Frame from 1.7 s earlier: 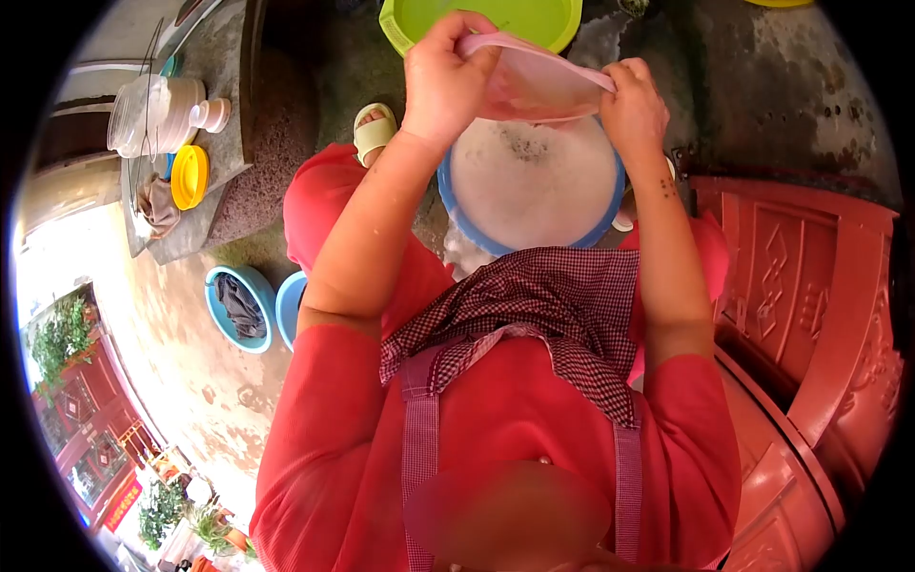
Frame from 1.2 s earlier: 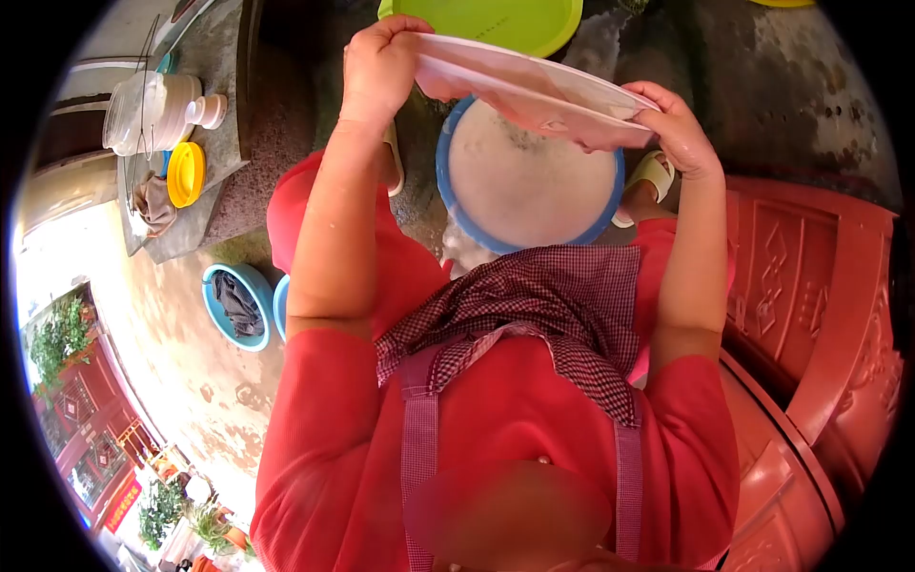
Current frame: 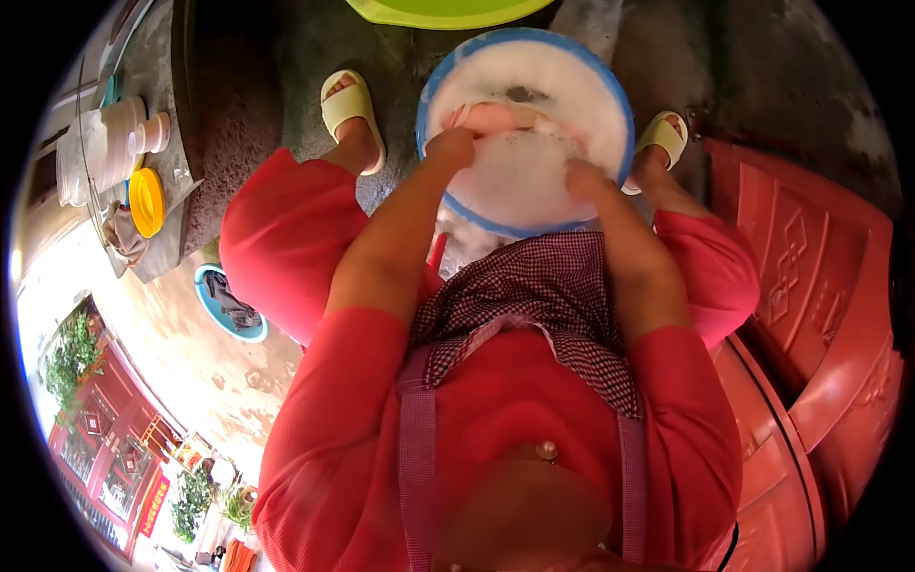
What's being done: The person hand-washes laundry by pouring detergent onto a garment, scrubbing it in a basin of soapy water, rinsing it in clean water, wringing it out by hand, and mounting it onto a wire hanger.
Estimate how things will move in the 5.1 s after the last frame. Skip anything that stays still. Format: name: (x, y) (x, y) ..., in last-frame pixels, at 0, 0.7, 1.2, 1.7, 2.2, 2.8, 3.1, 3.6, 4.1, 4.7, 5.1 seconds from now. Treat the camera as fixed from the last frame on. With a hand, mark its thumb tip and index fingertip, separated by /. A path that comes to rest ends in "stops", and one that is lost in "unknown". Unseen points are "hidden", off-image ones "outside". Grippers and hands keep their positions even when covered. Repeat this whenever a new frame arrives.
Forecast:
pink garment: (497, 119) (507, 146) (493, 128) (521, 122) (519, 159) (493, 128) (494, 134) (501, 135) (520, 132) (507, 138) (509, 149)
left hand: (467, 145)/(468, 139) (500, 114)/(530, 119) (501, 111)/(519, 116) (508, 117)/(510, 115) (504, 117)/(517, 127) (474, 97)/(485, 99) (473, 105)/(482, 108) (483, 102)/(486, 106) (502, 95)/(506, 99) (481, 100)/(492, 101) (493, 123)/(493, 127)
right hand: (570, 170)/(567, 163) (511, 140)/(510, 133) (499, 127)/(500, 126) (536, 143)/(546, 126) (512, 141)/(515, 138) (565, 59)/(585, 28) (594, 66)/(594, 42) (612, 364)/(599, 350) (658, 392)/(661, 388) (514, 119)/(522, 109) (524, 159)/(532, 138)

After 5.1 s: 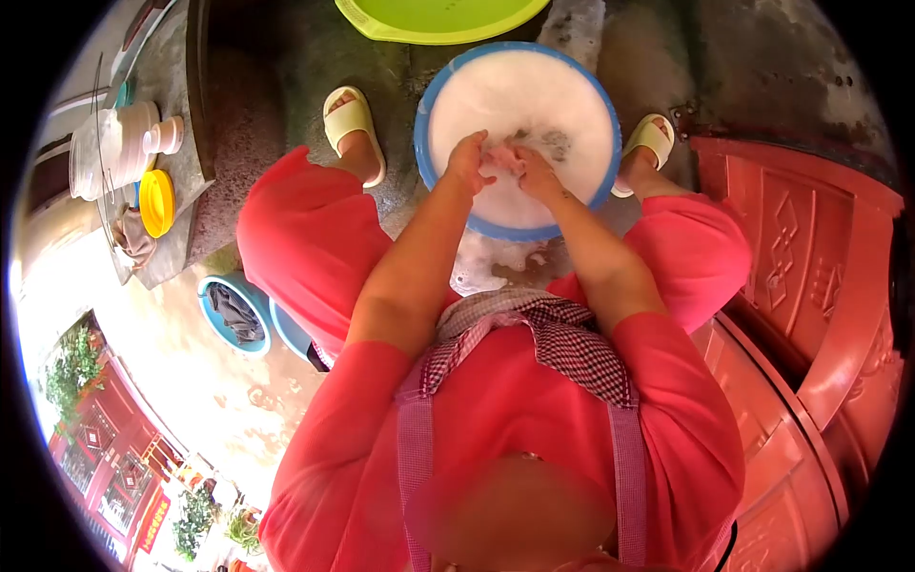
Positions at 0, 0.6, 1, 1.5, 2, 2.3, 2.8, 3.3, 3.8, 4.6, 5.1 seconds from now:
pink garment: (502, 154) (467, 145) (509, 148) (475, 154) (507, 154) (500, 158) (492, 163) (515, 145) (505, 145) (524, 128) (506, 121)
left hand: (485, 128)/(486, 134) (485, 121)/(509, 124) (492, 124)/(499, 129) (466, 116)/(499, 124) (492, 119)/(509, 125) (483, 130)/(496, 139) (472, 123)/(499, 134) (480, 112)/(510, 122) (477, 125)/(479, 133) (504, 113)/(522, 115) (479, 99)/(516, 107)
right hand: (516, 164)/(523, 144) (480, 152)/(476, 137) (534, 127)/(534, 125) (467, 151)/(472, 149) (525, 128)/(539, 122) (504, 161)/(514, 142) (481, 145)/(484, 147) (535, 130)/(548, 119) (524, 182)/(525, 179) (553, 94)/(547, 96) (496, 120)/(510, 111)

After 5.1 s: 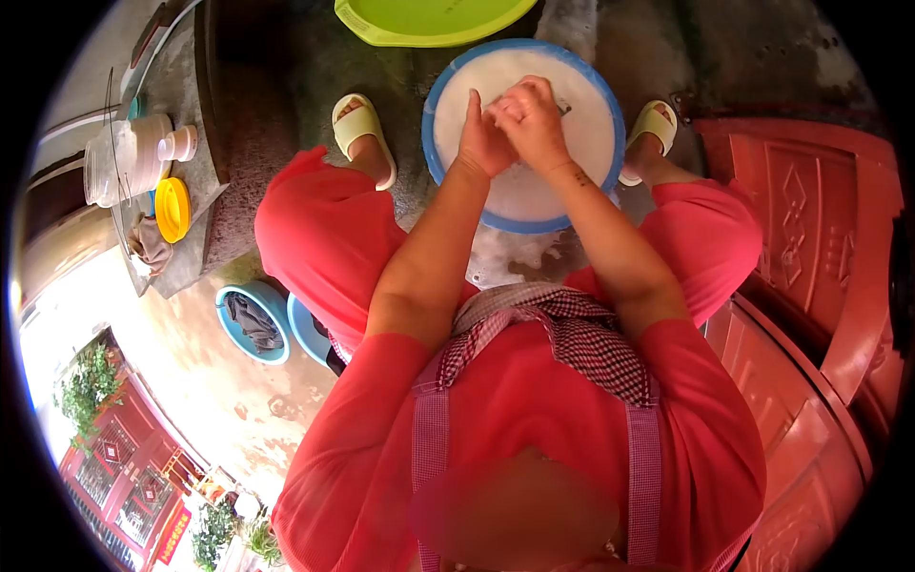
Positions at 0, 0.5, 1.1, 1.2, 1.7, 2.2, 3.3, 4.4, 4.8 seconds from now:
pink garment: (508, 110) (516, 126) (514, 125) (503, 113) outside (433, 12) (513, 114) (474, 86) (470, 101)
left hand: (480, 91)/(517, 97) (496, 91)/(517, 91) (501, 97)/(511, 100) (480, 80)/(491, 82) (385, 3)/outside (410, 24)/(421, 22) (495, 75)/(523, 81) (445, 57)/(472, 61) (442, 64)/(457, 87)
right hand: (498, 109)/(510, 99) (517, 100)/(508, 93) (517, 100)/(505, 100) (515, 86)/(505, 89) outside (439, 21)/(443, 15) (509, 63)/(490, 77) (546, 44)/(531, 43) (552, 51)/(535, 32)

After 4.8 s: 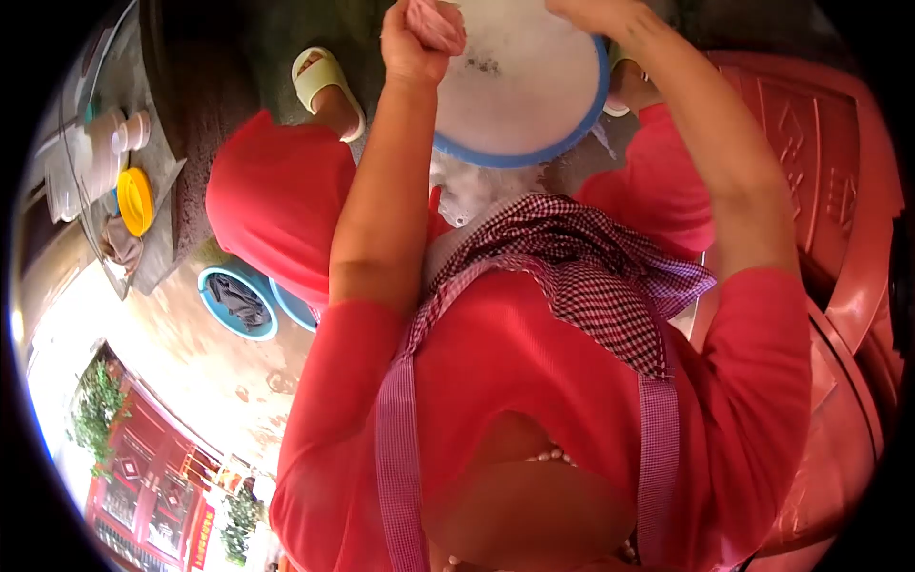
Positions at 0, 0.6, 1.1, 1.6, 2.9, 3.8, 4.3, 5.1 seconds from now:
pink garment: (436, 24) (434, 26) hidden hidden (483, 32) (487, 22) (514, 26) outside
left hand: outside/(419, 11) (398, 0)/(421, 8) outside/(469, 12) outside/(477, 9) (469, 2)/(487, 24) outside outside outside
right hand: outside (649, 234)/(668, 224) (687, 342)/(694, 402) (706, 383)/(696, 403) (652, 164)/(631, 125) (524, 6)/outside (671, 180)/(669, 164) outside

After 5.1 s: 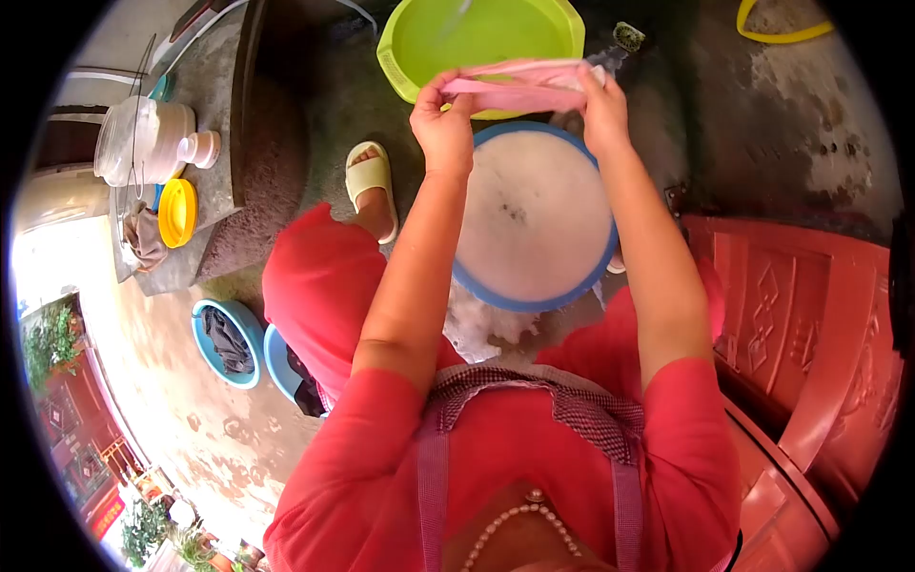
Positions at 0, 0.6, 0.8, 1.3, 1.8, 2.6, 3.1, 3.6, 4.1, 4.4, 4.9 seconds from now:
pink garment: (520, 86) (490, 96) (499, 86) (518, 189) (507, 200) (528, 160) (543, 133) (480, 69) (471, 81) (435, 68) (493, 61)
left hand: (469, 92)/(456, 71) (480, 137)/(476, 132) (474, 127)/(479, 127) (509, 167)/(532, 167) (500, 159)/(527, 161) (547, 192)/(563, 201) (515, 124)/(517, 120) (414, 50)/(406, 54) (434, 58)/(459, 60) (442, 53)/(461, 53) (436, 57)/(458, 67)
right hand: (584, 67)/(578, 67) (484, 89)/(497, 86) (501, 78)/(504, 77) (524, 169)/(525, 154) (501, 207)/(511, 174) (562, 192)/(540, 193) (564, 125)/(560, 113) (534, 46)/(547, 35) (482, 89)/(486, 86) (413, 78)/(424, 77) (490, 92)/(494, 84)

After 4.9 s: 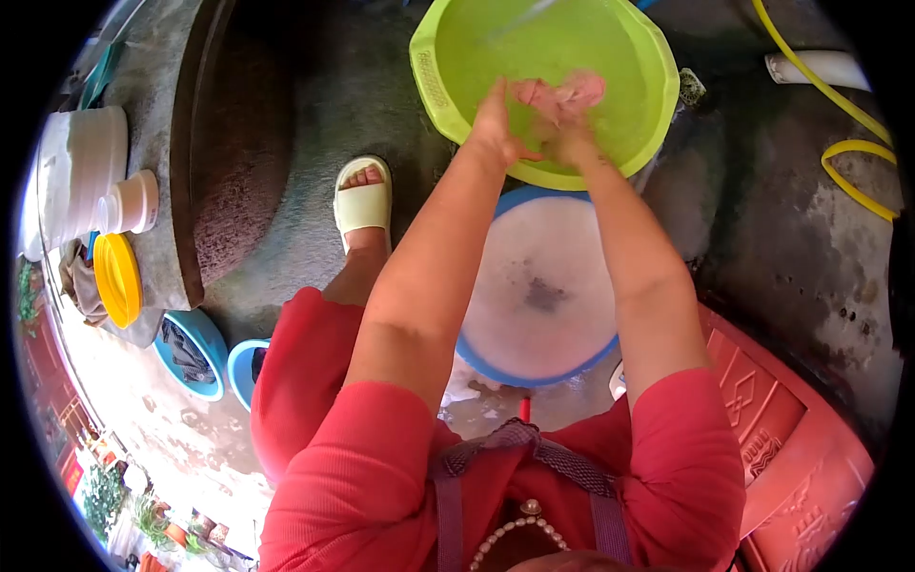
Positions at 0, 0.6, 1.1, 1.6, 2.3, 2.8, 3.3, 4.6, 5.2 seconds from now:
pink garment: (560, 96) (506, 122) (531, 133) (528, 109) (524, 126) (523, 84) (533, 132) (640, 154) (651, 357)
left hand: (500, 81)/(520, 97) (509, 76)/(525, 86) (509, 87)/(513, 97) (536, 82)/(539, 86) (507, 77)/(531, 88) (476, 56)/(525, 62) (497, 89)/(544, 94) (584, 106)/(611, 120) (651, 266)/(677, 273)
right hand: (538, 124)/(543, 113) (515, 89)/(517, 85) (522, 140)/(524, 127) (529, 80)/(541, 61) (518, 130)/(521, 122) (547, 107)/(555, 79) (539, 112)/(530, 110) (738, 168)/(694, 136) (639, 407)/(666, 386)

